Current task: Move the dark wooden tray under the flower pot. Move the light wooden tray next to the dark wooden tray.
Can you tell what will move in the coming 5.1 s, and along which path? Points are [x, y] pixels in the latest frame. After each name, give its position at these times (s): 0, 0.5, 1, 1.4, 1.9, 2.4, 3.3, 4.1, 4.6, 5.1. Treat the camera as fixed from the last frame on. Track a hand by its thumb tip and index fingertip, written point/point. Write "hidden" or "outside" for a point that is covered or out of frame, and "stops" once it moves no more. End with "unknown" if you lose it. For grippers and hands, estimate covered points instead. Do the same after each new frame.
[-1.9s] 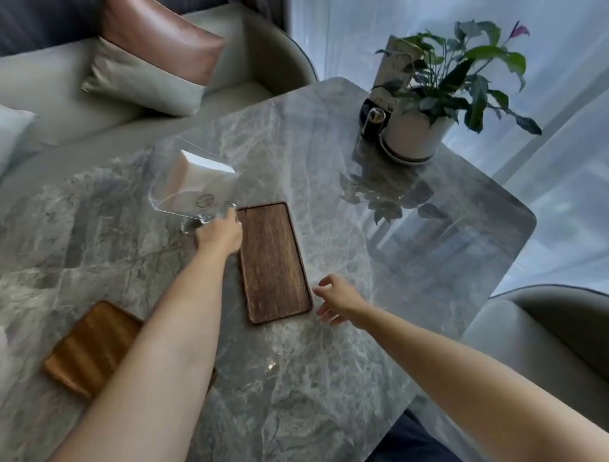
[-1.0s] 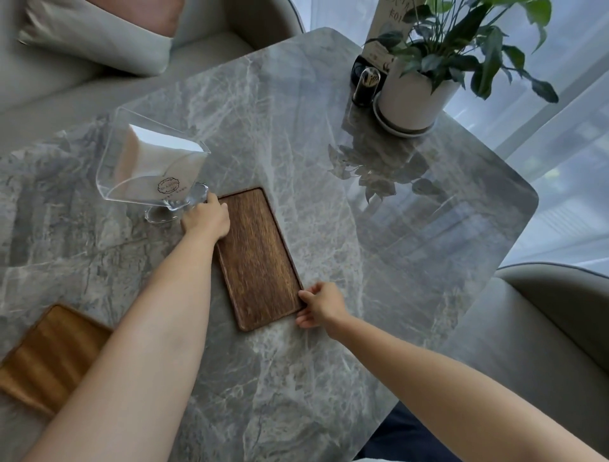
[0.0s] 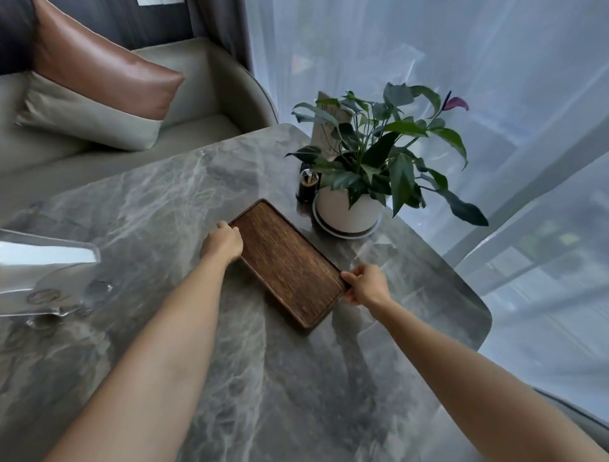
dark wooden tray: [288, 264] [306, 248] [308, 245] stops
light wooden tray: outside outside outside outside outside outside outside outside [75, 411] [218, 316]
left hand: [232, 227]/[220, 229] [256, 212]/[245, 217] [263, 215]/[251, 215] [246, 230]/[228, 208] [85, 312]/[60, 275] outside outside outside outside [159, 269]/[143, 271]
right hand: [343, 272]/[346, 284] [354, 260]/[356, 266] [354, 259]/[358, 266] [344, 242]/[360, 232] [172, 287]/[196, 233] outside outside outside [179, 387]/[185, 402] [284, 318]/[289, 327]

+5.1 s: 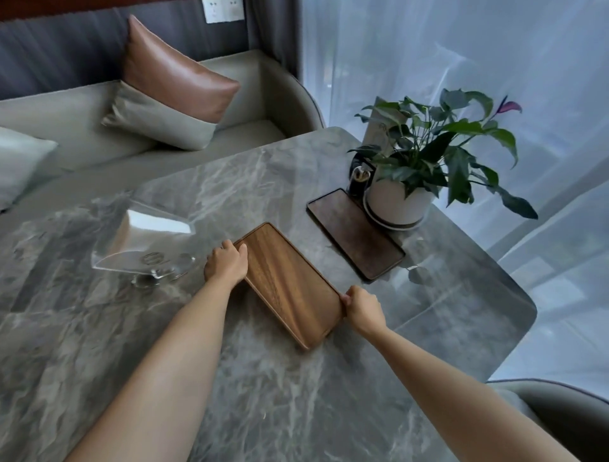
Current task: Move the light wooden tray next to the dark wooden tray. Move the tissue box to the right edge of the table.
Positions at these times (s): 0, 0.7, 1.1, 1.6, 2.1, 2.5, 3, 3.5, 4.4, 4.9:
light wooden tray: [287, 285] [313, 257] [310, 256] [314, 256] [312, 249] stops
clear acrylic tissue box: [147, 243] [147, 243] [147, 243] [147, 243] [147, 243] [147, 243] [147, 243] [151, 243] [319, 216] [483, 247]
left hand: [240, 243]/[224, 245] [279, 218]/[262, 218] [290, 221]/[274, 219] [291, 223]/[279, 222] [270, 228]/[259, 211] [172, 253]/[163, 239] [107, 260]/[67, 222] [131, 262]/[106, 237] [298, 230]/[280, 194] [463, 252]/[447, 218]
right hand: [344, 292]/[346, 301] [361, 268]/[368, 278] [352, 267]/[356, 273] [368, 274]/[366, 270] [339, 247]/[350, 246] [224, 229]/[244, 186] [160, 249]/[168, 193] [168, 249]/[176, 215] [339, 228]/[354, 192] [504, 262]/[525, 233]

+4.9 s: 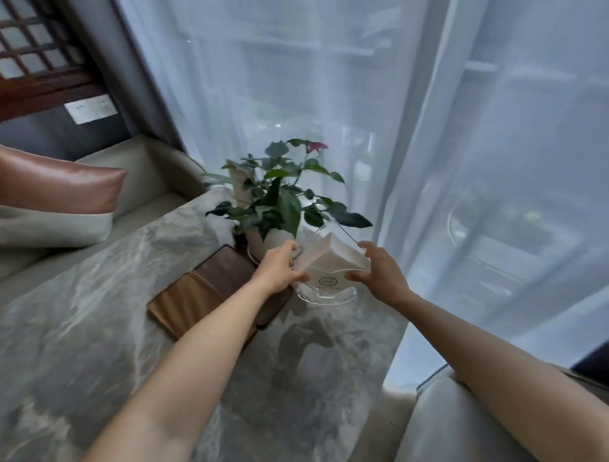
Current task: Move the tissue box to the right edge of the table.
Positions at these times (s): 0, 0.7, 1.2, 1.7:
clear acrylic tissue box: [329, 266] [389, 264] stops
left hand: [311, 277]/[296, 250] [372, 271]/[360, 243] [374, 265]/[369, 236] [364, 255]/[354, 229]
right hand: [343, 275]/[357, 243] [402, 276]/[418, 255] [404, 278]/[425, 261] [403, 276]/[432, 253]

